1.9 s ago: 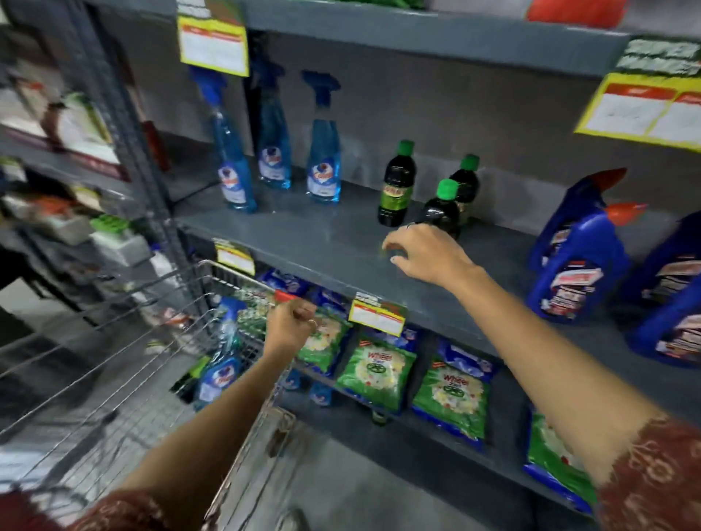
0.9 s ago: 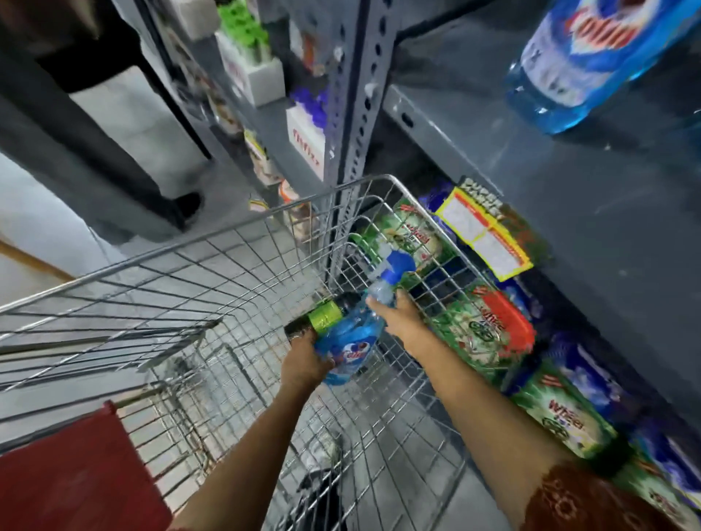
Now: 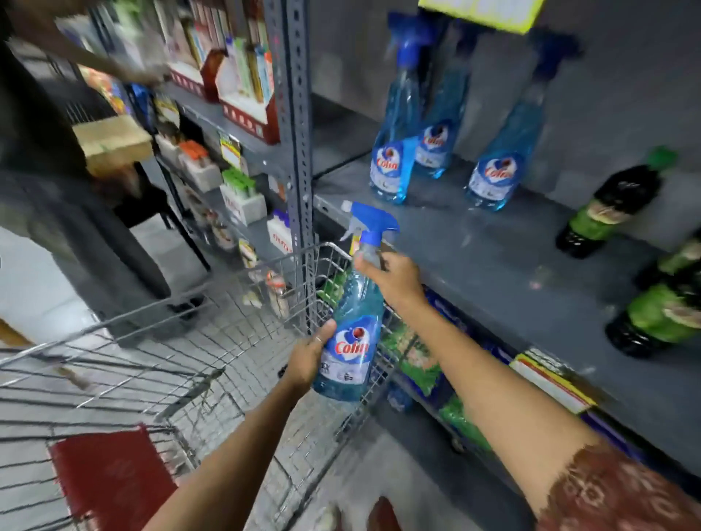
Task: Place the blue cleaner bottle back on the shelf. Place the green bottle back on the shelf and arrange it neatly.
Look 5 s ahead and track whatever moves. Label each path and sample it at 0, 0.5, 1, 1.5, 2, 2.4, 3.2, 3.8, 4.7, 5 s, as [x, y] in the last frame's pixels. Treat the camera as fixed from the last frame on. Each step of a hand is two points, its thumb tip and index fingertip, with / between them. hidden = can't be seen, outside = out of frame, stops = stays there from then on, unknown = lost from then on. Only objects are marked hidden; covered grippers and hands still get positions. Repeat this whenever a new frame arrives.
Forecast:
blue Colin spray bottle: [354, 321] [482, 316] [501, 238] [474, 187] [476, 176] [487, 171] stops
dark Sunny bottle with green cap: [301, 361] [301, 361] [301, 361] [301, 361] [301, 361] [301, 361] [314, 364] [317, 358] [471, 352] [576, 351]
left hand: [341, 325]/[351, 343] [461, 312]/[465, 348] [506, 313]/[473, 255] [461, 244]/[441, 218] [432, 241]/[423, 222] [334, 286]/[322, 272] [299, 391]/[287, 362] [313, 375]/[315, 383] [442, 384]/[509, 386] [523, 420]/[593, 397]
right hand: [355, 260]/[366, 278] [522, 212]/[542, 261] [521, 166]/[536, 182] [478, 133]/[502, 132] [482, 155]/[515, 137] [415, 248]/[413, 240] [326, 350]/[334, 355] [320, 331]/[325, 343] [463, 262]/[456, 291] [557, 244]/[556, 272]

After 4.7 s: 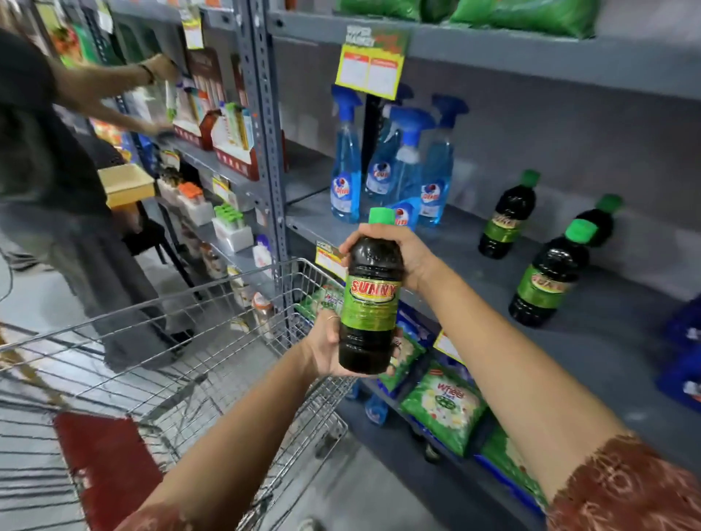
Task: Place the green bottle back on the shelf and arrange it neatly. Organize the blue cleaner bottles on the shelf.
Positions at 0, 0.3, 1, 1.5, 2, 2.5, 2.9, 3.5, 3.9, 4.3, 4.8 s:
blue Colin spray bottle: [405, 184] [405, 184] [405, 184] [405, 184] [405, 184] [405, 184] [405, 184] [405, 184] [404, 192] [400, 194] [397, 199]
dark Sunny bottle with green cap: [371, 298] [431, 287] [488, 243] stops
left hand: [359, 329]/[410, 331] [398, 333]/[455, 325] [488, 290]/[472, 263] [486, 287]/[469, 264] [481, 290]/[466, 264] [483, 285]/[467, 260] [477, 286]/[462, 258] [354, 239]/[346, 229] [360, 216]/[338, 196] [359, 214]/[338, 194] [389, 212]/[379, 210]
right hand: [357, 233]/[351, 250] [415, 220]/[410, 235] [477, 219]/[479, 216] [489, 204]/[509, 189] [543, 264]/[576, 272] [515, 299]/[556, 296] [516, 299]/[565, 298] [406, 259]/[424, 249] [388, 241]/[403, 237] [384, 241]/[400, 235] [446, 244]/[451, 240]

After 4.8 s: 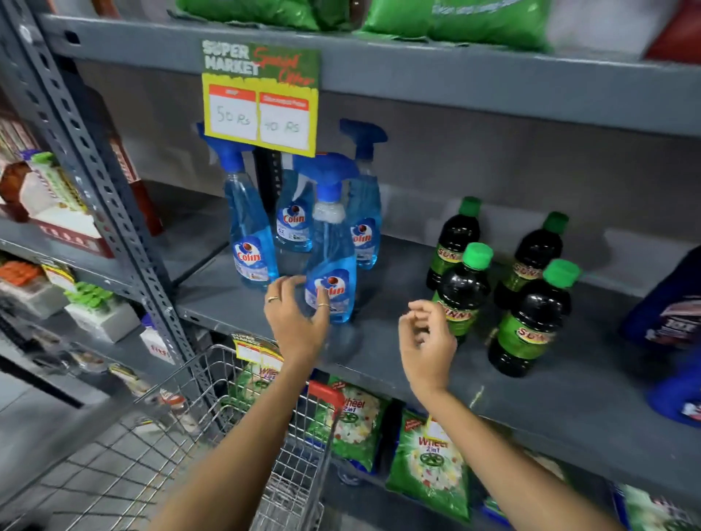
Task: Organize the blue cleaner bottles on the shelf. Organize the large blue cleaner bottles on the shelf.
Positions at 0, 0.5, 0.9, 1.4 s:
blue Harpic bottle with red cap: [679, 394] [679, 394] [679, 394] outside
left hand: [326, 284]/[310, 281] [564, 325]/[546, 320] outside/[660, 349] outside/[659, 350]
right hand: [412, 316]/[415, 307] outside outside outside

